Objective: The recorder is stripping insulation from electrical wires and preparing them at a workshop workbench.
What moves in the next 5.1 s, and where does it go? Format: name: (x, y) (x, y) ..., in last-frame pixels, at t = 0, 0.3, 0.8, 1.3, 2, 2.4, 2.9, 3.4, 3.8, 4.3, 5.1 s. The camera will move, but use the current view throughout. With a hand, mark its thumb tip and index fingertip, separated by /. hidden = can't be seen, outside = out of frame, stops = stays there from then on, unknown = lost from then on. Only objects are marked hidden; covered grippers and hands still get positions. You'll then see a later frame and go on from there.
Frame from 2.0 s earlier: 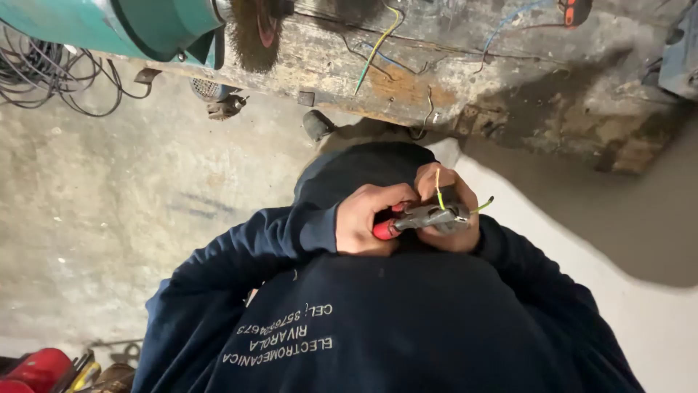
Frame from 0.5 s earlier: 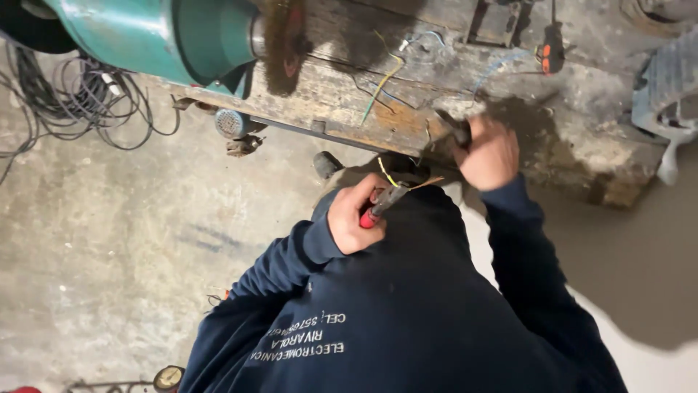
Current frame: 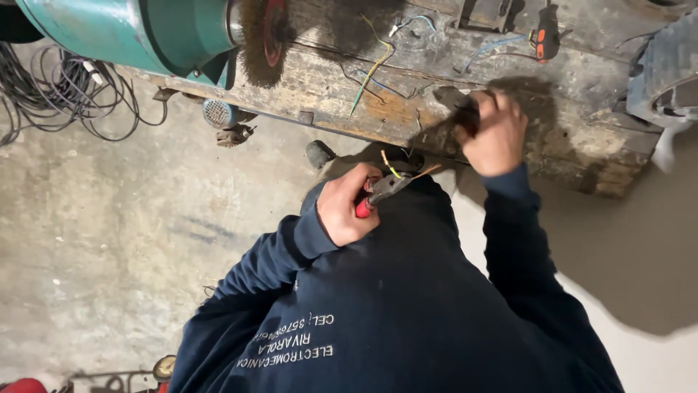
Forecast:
red-handled pliers: (376, 196) (384, 192) (364, 192) (367, 191) (371, 192) (367, 193) (365, 177) (381, 179) (389, 180) (392, 187) (382, 245)
black and red cutting pliers: (460, 107) (485, 122) (485, 122) (485, 122) (485, 122) (485, 122) (485, 118) (516, 148) (433, 149) (442, 141) (425, 222)
short yellow-green copper wire: (400, 176) (402, 165) (415, 166) (414, 174) (414, 173) (413, 172) (405, 150) (426, 147) (436, 136) (436, 145) (429, 236)
left hand: (370, 210)/(377, 178) (380, 210)/(394, 167) (366, 228)/(399, 161) (363, 225)/(398, 170) (365, 223)/(404, 182) (365, 221)/(402, 177) (371, 209)/(380, 185) (389, 209)/(399, 182) (393, 219)/(412, 186) (395, 225)/(411, 194) (388, 277)/(397, 250)
right hand: (458, 127)/(477, 94) (419, 185)/(430, 163) (429, 170)/(431, 164) (429, 175)/(430, 170) (427, 172)/(429, 167) (427, 172)/(430, 167) (475, 134)/(505, 105) (552, 144)/(523, 125) (420, 159)/(427, 134) (434, 146)/(450, 119) (397, 236)/(411, 212)

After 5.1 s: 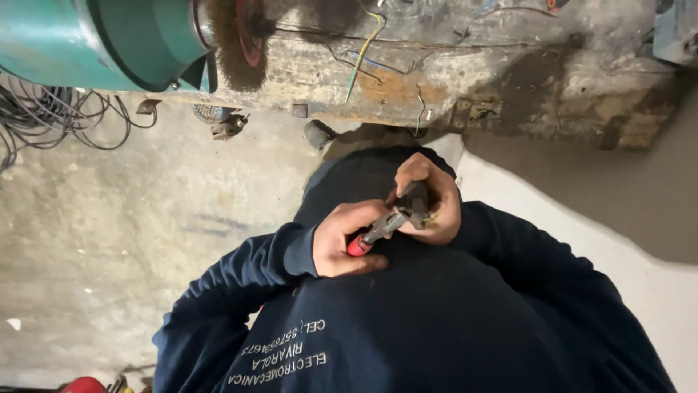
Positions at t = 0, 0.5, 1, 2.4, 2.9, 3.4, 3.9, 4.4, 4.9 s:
red-handled pliers: (374, 233) (371, 234) (304, 221) (345, 235) (303, 227) (331, 199) (351, 183) (350, 72) (294, 106)
black and red cutting pliers: (414, 203) (436, 205) (485, 148) (421, 199) (479, 156) (468, 57) (456, 73) stops
short yellow-green copper wire: (423, 216) (420, 214) (343, 186) (403, 219) (340, 197) (372, 157) (376, 154) (418, 138) (406, 155)
yellow-green insulation piece: hidden hidden hidden hidden (488, 148) (431, 50) (403, 55) stops
left hand: (384, 265)/(390, 236) (380, 264)/(387, 234) (337, 247)/(327, 226) (351, 249)/(357, 229) (325, 250)/(320, 233) (342, 220)/(344, 195) (357, 208)/(360, 168) (345, 104)/(332, 59) (400, 160)/(404, 129)
right hand: (391, 219)/(402, 192) (404, 217)/(415, 187) (470, 166)/(474, 136) (406, 215)/(407, 191) (465, 167)/(467, 141) (469, 81)/(473, 32) (375, 162)/(379, 145) (422, 147)/(432, 140) (412, 159)/(420, 152)

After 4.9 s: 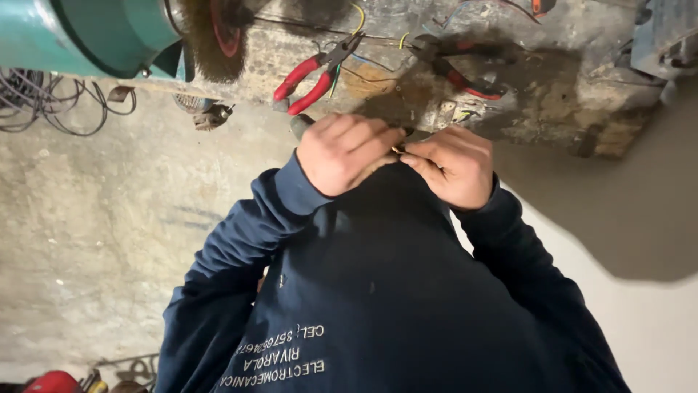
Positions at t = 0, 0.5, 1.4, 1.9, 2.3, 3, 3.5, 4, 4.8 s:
short yellow-green copper wire: (398, 151) (387, 164) (372, 140) (370, 155) (375, 151) (367, 143) (376, 153) (370, 154) (369, 167)
left hand: (391, 155)/(397, 123) (376, 175)/(376, 168) (363, 152)/(363, 142) (354, 167)/(354, 157) (363, 164)/(362, 156) (356, 156)/(353, 147) (368, 173)/(368, 161) (363, 166)/(362, 155) (360, 169)/(354, 167)
right hand: (404, 155)/(412, 148) (397, 165)/(403, 155) (383, 146)/(385, 141) (375, 161)/(377, 154) (381, 150)/(385, 152) (371, 146)/(379, 148) (372, 137)/(383, 132) (374, 149)/(385, 145) (387, 153)/(374, 146)

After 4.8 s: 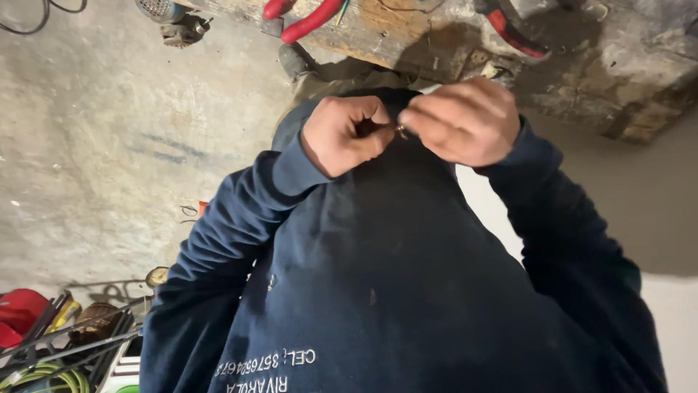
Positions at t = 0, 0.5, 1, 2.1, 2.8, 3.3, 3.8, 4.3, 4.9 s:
short yellow-green copper wire: (400, 130) (399, 121) (396, 135) (390, 111) hidden hidden hidden hidden hidden
left hand: (388, 130)/(380, 128) (389, 134)/(387, 124) (389, 141)/(382, 135) (375, 126)/(378, 108) (281, 101)/(283, 102) outside (329, 74)/(329, 62) (349, 89)/(329, 92) (388, 16)/outside
right hand: (426, 116)/(411, 105) (408, 121)/(412, 117) (409, 132)/(403, 120) (400, 115)/(403, 112) (435, 132)/(436, 120) (448, 140)/(452, 125) (438, 129)/(440, 118) (440, 79)/(444, 72) (405, 55)/(430, 45)

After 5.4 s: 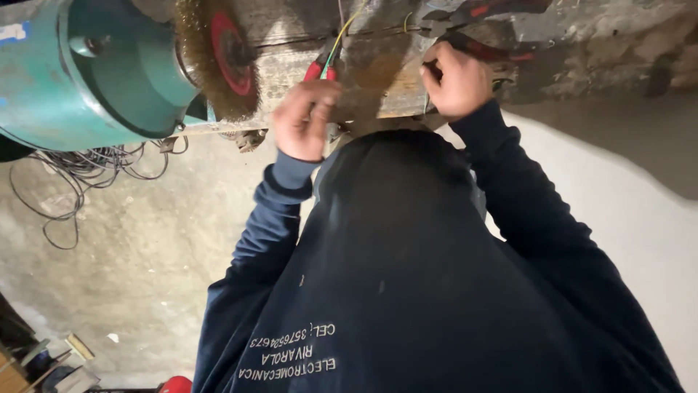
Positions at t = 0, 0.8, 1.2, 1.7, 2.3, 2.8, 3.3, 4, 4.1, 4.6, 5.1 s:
black and red cutting pliers: (480, 27) (480, 27) (480, 27) (480, 27) (480, 27) (480, 27) (480, 27) (480, 27) (480, 27) (462, 32) (443, 148)
pink insulated wire: hidden hidden hidden hidden hidden (462, 19) (442, 108) (420, 115) (408, 91) (431, 125) (428, 121)
thin bare copper wire: hidden (420, 121) (420, 99) hidden hidden hidden hidden hidden hidden hidden hidden
left hand: (321, 95)/(328, 89) (394, 141)/(396, 128) (409, 112)/(399, 116) (363, 79)/(345, 46) (390, 122)/(386, 105) (383, 110)/(380, 92) (376, 154)/(368, 168) (385, 149)/(390, 150) (374, 149)/(382, 147) (386, 162)/(396, 165) (391, 157)/(401, 153)
right hand: (422, 67)/(434, 60) (416, 121)/(416, 117) (441, 99)/(442, 93) outside outside outside (436, 110)/(435, 101) (444, 113)/(443, 98) (503, 50)/(536, 19) (464, 53)/(472, 15) (442, 167)/(422, 134)

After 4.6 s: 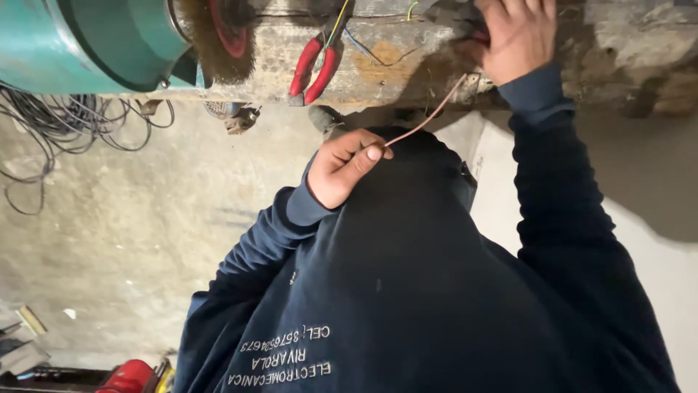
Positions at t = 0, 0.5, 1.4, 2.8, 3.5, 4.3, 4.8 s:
black and red cutting pliers: (469, 27) (435, 146) (425, 159) (424, 172) (428, 170) (421, 204) (433, 195)
pink insulated wire: (429, 118) (434, 111) (450, 128) (462, 175) (433, 144) (439, 173) (430, 173)
left hand: (377, 152)/(387, 156) (383, 147)/(394, 144) (393, 162)/(395, 156) (395, 195)/(395, 184) (381, 192)/(374, 179) (372, 231)/(351, 231) (367, 245)/(344, 233)
right hand: (469, 49)/(483, 9) (433, 165)/(417, 128) (408, 161)/(410, 143) (399, 154)/(405, 135) (404, 181)/(417, 179) (405, 213)/(407, 195) (403, 210)/(410, 188)

